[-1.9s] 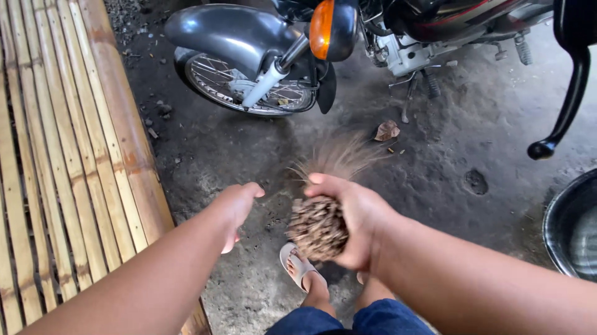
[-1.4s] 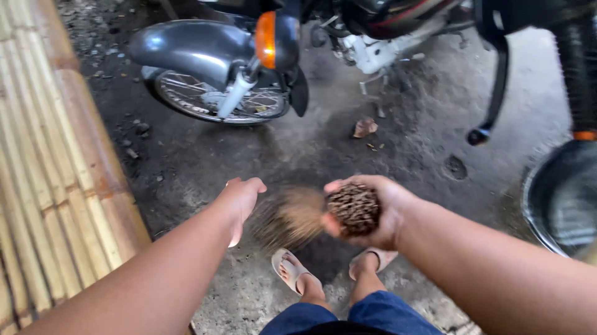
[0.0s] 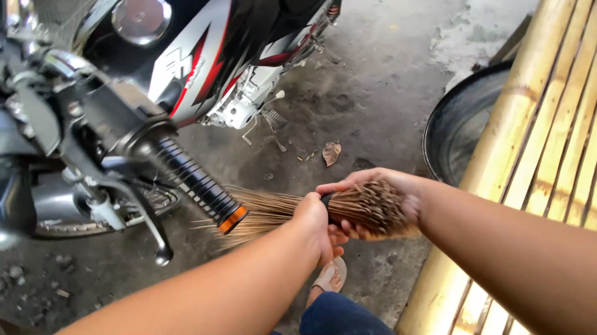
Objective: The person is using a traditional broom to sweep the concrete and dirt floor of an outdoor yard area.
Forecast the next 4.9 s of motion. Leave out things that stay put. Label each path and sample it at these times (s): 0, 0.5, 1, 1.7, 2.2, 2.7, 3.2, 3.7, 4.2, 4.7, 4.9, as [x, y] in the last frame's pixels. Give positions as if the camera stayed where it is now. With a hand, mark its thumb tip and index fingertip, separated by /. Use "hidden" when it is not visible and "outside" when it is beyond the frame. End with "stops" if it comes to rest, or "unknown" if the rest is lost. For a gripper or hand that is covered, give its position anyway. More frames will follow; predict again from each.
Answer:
stick broom: [317, 208] [365, 177] [391, 127] [371, 92] outside outside outside outside outside outside outside
left hand: [316, 195]/[338, 217] [374, 169]/[387, 170] [380, 112]/[401, 108] [380, 79]/[389, 79] outside outside outside outside outside outside outside
right hand: [339, 186]/[316, 191] [387, 159]/[361, 162] [386, 107]/[376, 117] [376, 69]/[373, 79] outside outside outside outside outside outside outside

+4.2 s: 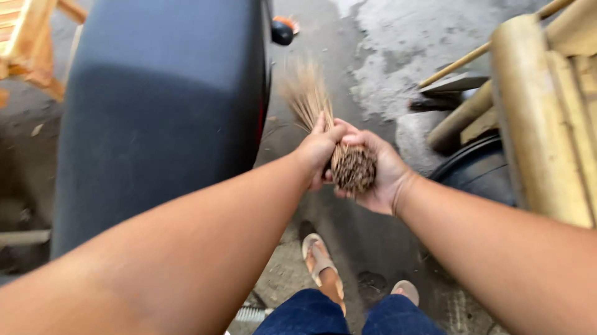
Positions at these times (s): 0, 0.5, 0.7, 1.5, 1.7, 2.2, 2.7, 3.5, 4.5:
stick broom: [334, 140] [357, 137] [354, 123] [427, 25] [419, 37] outside outside outside outside
left hand: [344, 126]/[322, 114] [350, 114]/[363, 135] [365, 103]/[341, 107] [419, 6]/[448, 32] [415, 25]/[427, 38] outside outside outside outside
right hand: [348, 136]/[328, 123] [350, 107]/[341, 123] [365, 102]/[354, 122] [433, 5]/[419, 4] outside/[415, 10] outside outside outside outside

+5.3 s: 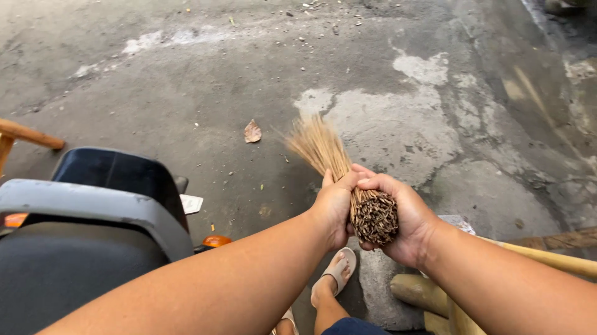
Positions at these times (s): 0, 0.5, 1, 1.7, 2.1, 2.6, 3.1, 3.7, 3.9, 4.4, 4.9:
stick broom: [347, 181] [343, 215] [310, 161] [374, 203] [398, 115] [357, 78] [400, 24] outside outside outside outside
left hand: [362, 172]/[329, 169] [344, 193]/[354, 205] [327, 151]/[293, 154] [372, 182]/[383, 198] [409, 107]/[381, 113] [363, 70]/[365, 85] [407, 14]/[406, 32] outside outside/[462, 8] outside outside
right hand: [362, 178]/[347, 171] [349, 195]/[340, 207] [329, 162]/[311, 150] [376, 180]/[369, 191] [423, 109]/[405, 104] [367, 53]/[361, 65] outside/[393, 11] outside outside outside outside

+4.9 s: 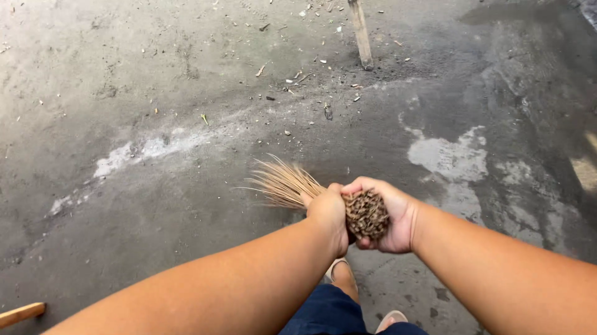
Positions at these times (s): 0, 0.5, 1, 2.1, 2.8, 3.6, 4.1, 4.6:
stick broom: [331, 200] [375, 150] [417, 53] [443, 31] outside [413, 26] [391, 47] [447, 165]
left hand: [338, 185]/[301, 196] [375, 137]/[346, 148] [427, 46]/[411, 59] [441, 28]/[454, 38] outside/[388, 18] [391, 24]/[396, 23] [379, 56]/[385, 48] [414, 158]/[427, 141]
right hand: [348, 187]/[346, 204] [371, 136]/[364, 146] [436, 41]/[426, 55] [449, 11]/[447, 25] outside [408, 3]/[418, 18] [417, 26]/[384, 54] [450, 163]/[458, 170]

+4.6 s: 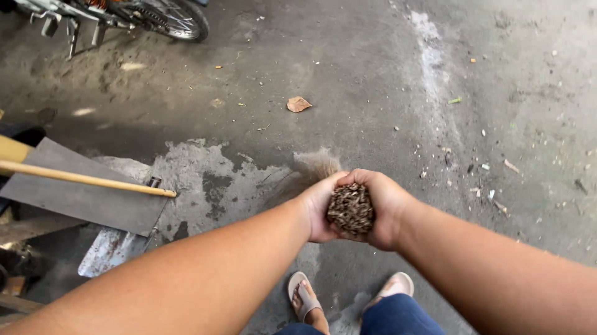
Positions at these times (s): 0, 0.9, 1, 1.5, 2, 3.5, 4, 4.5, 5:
stick broom: [340, 195] [267, 57] [255, 30] [241, 21] outside outside outside [114, 33] outside
dry brown leaf: [298, 104] [286, 18] outside [373, 64] stops
left hand: [356, 175]/[369, 194] [275, 47]/[286, 59] [254, 28]/[264, 35] [254, 14]/[262, 22] outside outside [9, 4]/outside [119, 21]/[127, 35] outside
right hand: [340, 181]/[331, 194] [259, 34]/[254, 51] [239, 19]/[235, 28] [234, 0]/[229, 12] outside outside outside outside/[127, 6] outside

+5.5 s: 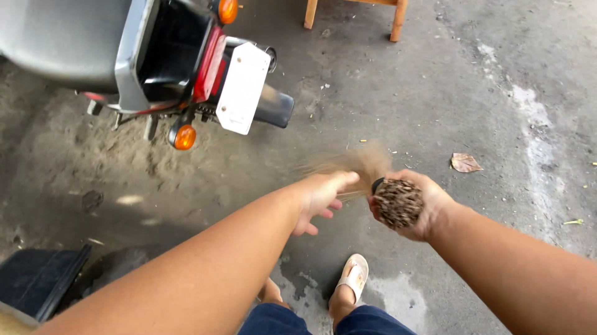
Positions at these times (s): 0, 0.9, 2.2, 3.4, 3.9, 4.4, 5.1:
stick broom: [381, 189] [415, 109] outside outside outside outside outside
left hand: [360, 178]/[345, 192] [388, 103]/[395, 121] outside outside outside outside outside
right hand: [384, 174]/[374, 182] [410, 89]/[399, 94] outside outside outside outside outside

